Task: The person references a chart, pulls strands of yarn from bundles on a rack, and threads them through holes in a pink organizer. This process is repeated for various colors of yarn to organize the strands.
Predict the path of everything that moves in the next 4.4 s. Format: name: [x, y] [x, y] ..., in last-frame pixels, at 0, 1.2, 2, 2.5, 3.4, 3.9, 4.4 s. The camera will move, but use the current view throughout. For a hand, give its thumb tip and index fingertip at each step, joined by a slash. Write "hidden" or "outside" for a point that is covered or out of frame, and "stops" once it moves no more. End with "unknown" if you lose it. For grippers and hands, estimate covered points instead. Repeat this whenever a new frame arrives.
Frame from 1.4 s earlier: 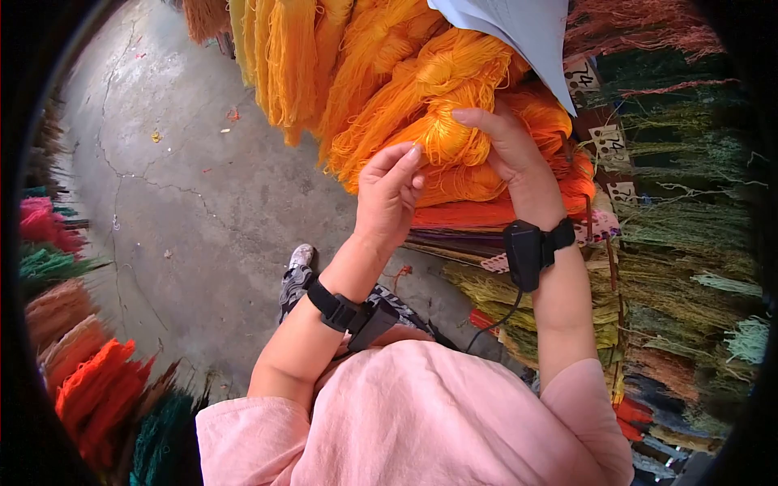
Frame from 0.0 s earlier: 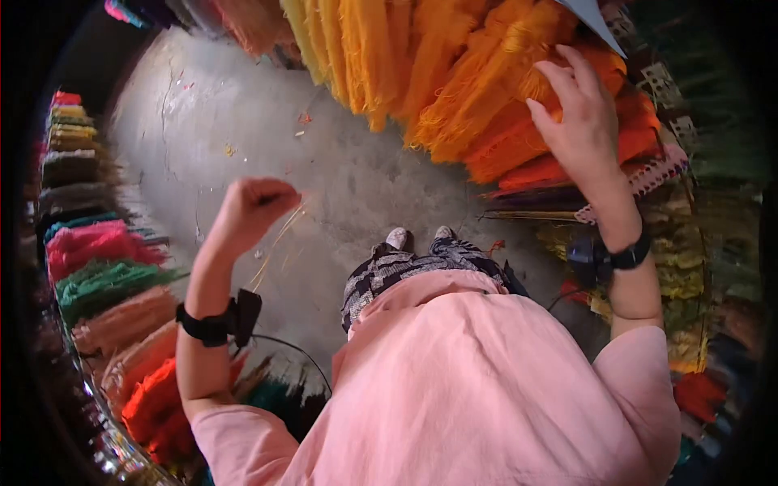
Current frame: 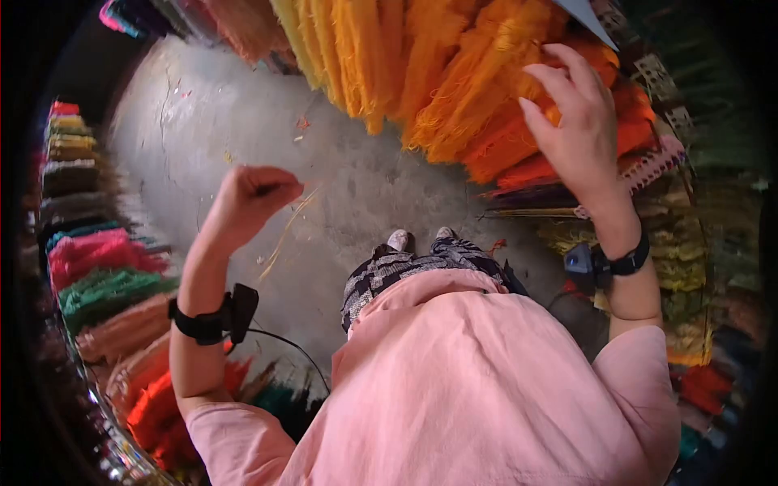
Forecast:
pink yarn organizer with holes: [638, 175] [638, 175] [638, 175] [660, 171] [662, 172] stops
orange yarn strands: [289, 225] [573, 203] [625, 244] [620, 172] [622, 172] [614, 172] [625, 174]
left hand: [296, 191]/[295, 192] [486, 184]/[488, 188] [616, 234]/[616, 236] [606, 172]/[608, 171] [616, 173]/[617, 172] [609, 167]/[614, 167] [620, 180]/[634, 181]
right hand: [534, 96]/[538, 66] [715, 213]/[703, 210] [629, 249]/[631, 243] [633, 186]/[634, 183] [629, 181]/[628, 181] [625, 187]/[627, 184] [626, 192]/[631, 188]

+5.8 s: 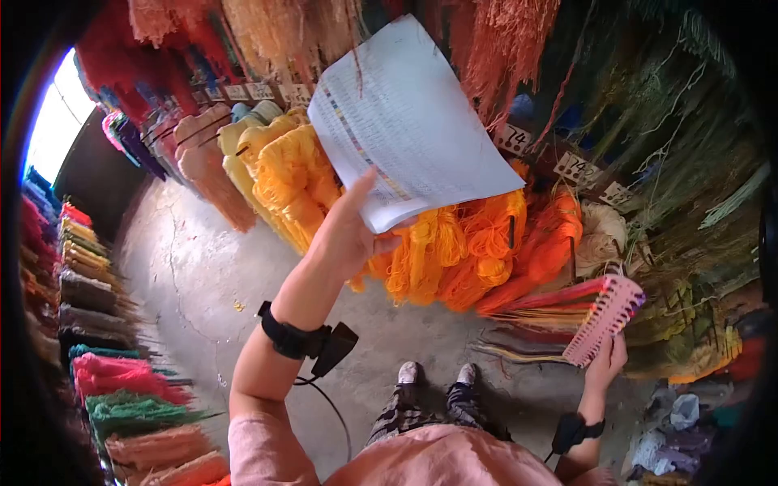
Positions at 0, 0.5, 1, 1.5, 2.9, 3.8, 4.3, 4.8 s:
white printed color chart: [401, 128] [420, 253] [646, 454] [674, 471] hidden hidden hidden hidden
pink yarn organizer with holes: [604, 320] [628, 391] [645, 485] hidden hidden hidden hidden hidden
left hand: [373, 179]/[396, 188] [438, 342]/[444, 301] outside/[668, 471] [674, 483]/[678, 476] unknown
right hand: [608, 334]/[607, 329] [629, 400]/[630, 389] [635, 480]/[637, 472] outside unknown

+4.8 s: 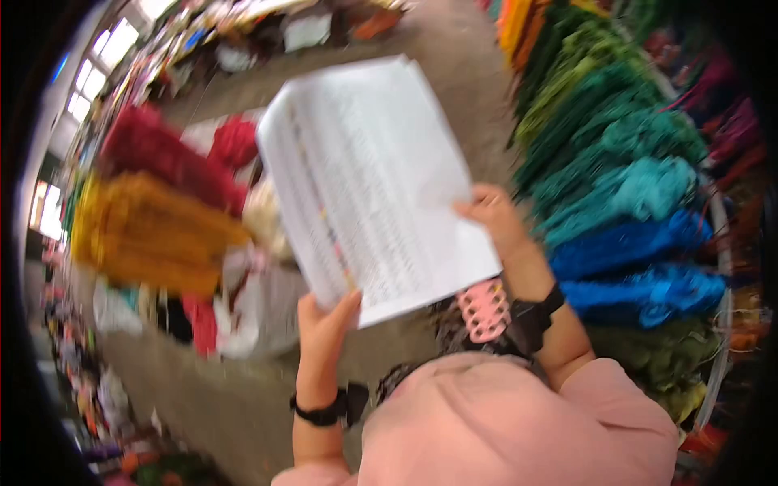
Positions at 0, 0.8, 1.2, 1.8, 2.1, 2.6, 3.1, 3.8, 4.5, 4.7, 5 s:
white printed color chart: [377, 188] outside outside outside outside outside outside stops
pink yarn organizer with holes: [483, 306] [472, 15] outside [518, 2] [521, 6] [518, 4] [521, 6] [544, 6] [551, 10] stops
left hand: [355, 294]/[354, 284] [355, 6]/[354, 8] outside outside outside outside outside outside outside/[529, 2] stops
right hand: [456, 208]/[449, 205] outside outside outside outside outside outside outside outside stops

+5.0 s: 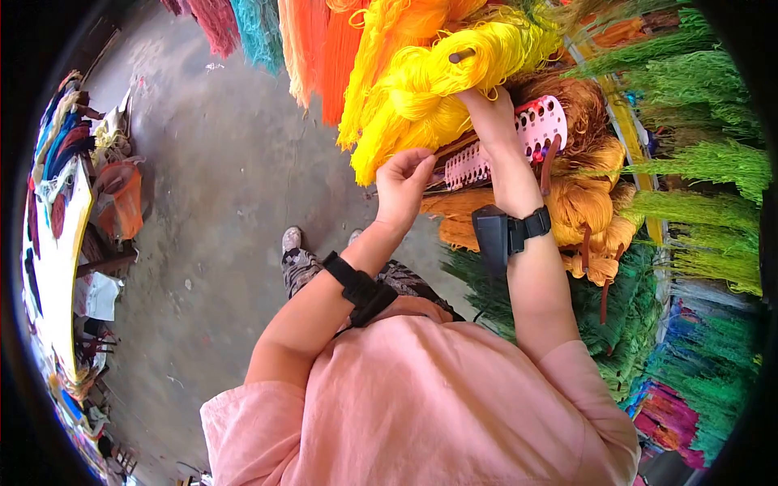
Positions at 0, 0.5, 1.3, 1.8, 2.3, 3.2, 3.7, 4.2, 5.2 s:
pink yarn organizer with holes: [520, 139] [520, 139] [520, 139] [520, 139] [520, 139] [520, 139] [520, 139] [520, 139] [495, 160]
yellow yarn strands: hidden [378, 180] [305, 196] [280, 202] [236, 334] [61, 235] [135, 339] [377, 268] [474, 190]
left hand: [432, 158]/[432, 153] [427, 154]/[425, 148] [405, 159]/[405, 163] [212, 309]/[207, 312] [145, 324]/[146, 334] unknown
right hand: [452, 77]/[457, 69] [450, 78]/[455, 68] [449, 75]/[456, 64] [457, 77]/[481, 62] [442, 112]/[484, 95] [155, 246]/[168, 250] [223, 271]/[217, 230] [382, 281]/[390, 265] [484, 200]/[485, 197]

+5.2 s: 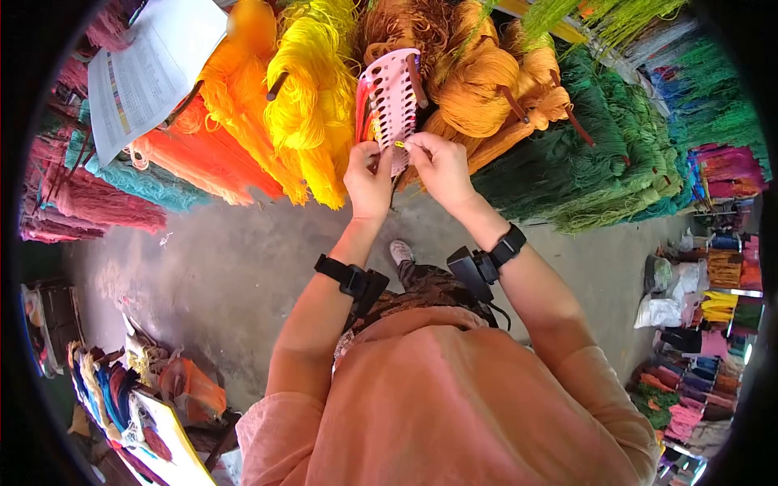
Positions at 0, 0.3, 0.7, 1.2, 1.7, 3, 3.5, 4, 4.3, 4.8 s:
pink yarn organizer with holes: [394, 109] [401, 109] [398, 109] [399, 129] [401, 144] [422, 166] [417, 164] [413, 158] [409, 140] [409, 140]
yellow yarn strands: [400, 145] [403, 143] [396, 140] [393, 151] [405, 179] [406, 167] [398, 168] [398, 170] [388, 175] [396, 173]
left hand: [389, 152]/[377, 148] [399, 168]/[393, 159] [390, 154]/[388, 140] [393, 169]/[388, 157] [393, 184]/[379, 151] [395, 180]/[407, 170] [391, 174]/[401, 165] [389, 172]/[396, 166] [352, 186]/[358, 178] [354, 203]/[374, 191]
right hand: [411, 145]/[410, 142] [412, 143]/[410, 143] [410, 140]/[407, 140] [406, 150]/[403, 148] [413, 172]/[407, 172] [419, 170]/[421, 166] [408, 169]/[413, 169] [410, 173]/[414, 169] [434, 180]/[435, 168] [444, 188]/[442, 179]

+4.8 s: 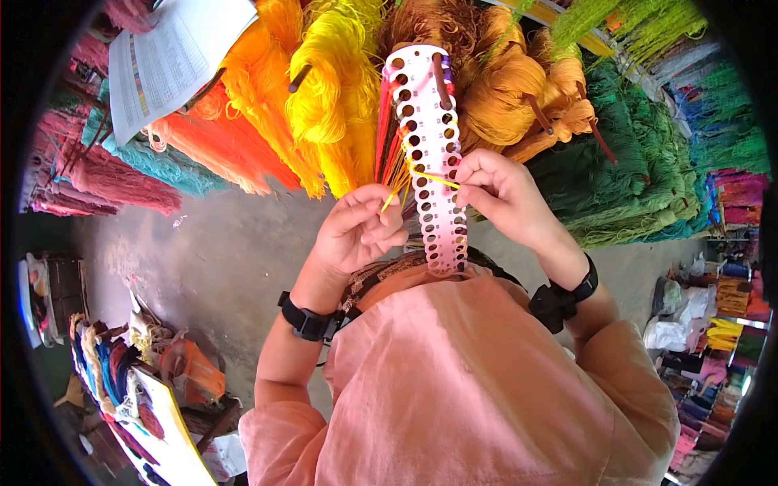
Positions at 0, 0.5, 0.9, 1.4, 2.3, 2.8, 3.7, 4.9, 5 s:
yellow yarn strands: [416, 175] [414, 183] [354, 199] [274, 240] [359, 196] [497, 232] [502, 209] [484, 199] [482, 201]
left hand: [371, 202]/[392, 192] [362, 219]/[367, 221] [216, 253]/[226, 281] [146, 311]/[154, 330] [85, 337]/[109, 373] [550, 322]/[543, 315] [498, 223]/[508, 197] [414, 226]/[421, 220] [418, 203]/[432, 203]
right hand: [463, 194]/[462, 185] [478, 178]/[475, 171] [446, 171]/[466, 183] [473, 122]/[459, 116] [486, 152]/[479, 156] [499, 183]/[452, 212] [537, 224]/[505, 224] [518, 205]/[494, 220] [516, 209]/[492, 224]

